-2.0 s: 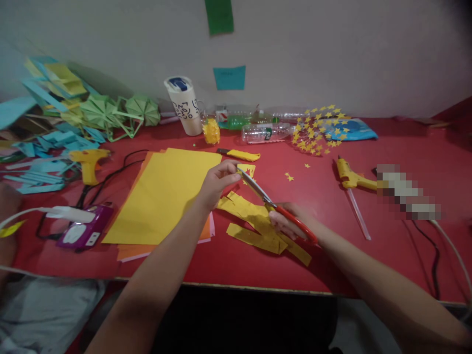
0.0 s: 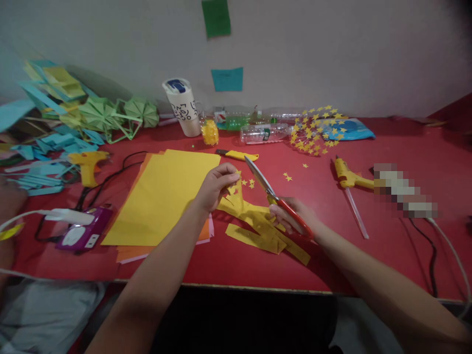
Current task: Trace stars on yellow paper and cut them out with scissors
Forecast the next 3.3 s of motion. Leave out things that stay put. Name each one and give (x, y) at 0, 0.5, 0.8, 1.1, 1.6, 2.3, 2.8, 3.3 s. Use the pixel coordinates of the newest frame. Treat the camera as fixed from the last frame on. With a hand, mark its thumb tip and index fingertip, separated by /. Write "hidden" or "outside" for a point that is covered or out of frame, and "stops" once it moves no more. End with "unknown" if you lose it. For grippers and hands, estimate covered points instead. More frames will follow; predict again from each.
red-handled scissors: (277, 199) (276, 197) (275, 195) (275, 193) (273, 194) (302, 178) (312, 177) (298, 174)
yellow paper strip with star cutouts: (235, 191) (236, 200) (237, 202) (239, 202) (249, 198) (255, 189) (260, 192) (266, 198)
left hand: (243, 177)/(232, 179) (250, 182)/(245, 187) (252, 179)/(246, 181) (247, 172)/(247, 178) (242, 167)/(244, 178) (244, 164)/(250, 178) (268, 186)/(263, 190) (275, 195)/(268, 200)
right hand: (261, 207)/(275, 218) (262, 205)/(275, 216) (258, 208)/(273, 214) (259, 205)/(269, 213) (255, 211)/(261, 210) (270, 195)/(279, 188) (273, 192)/(281, 185) (273, 190)/(281, 188)

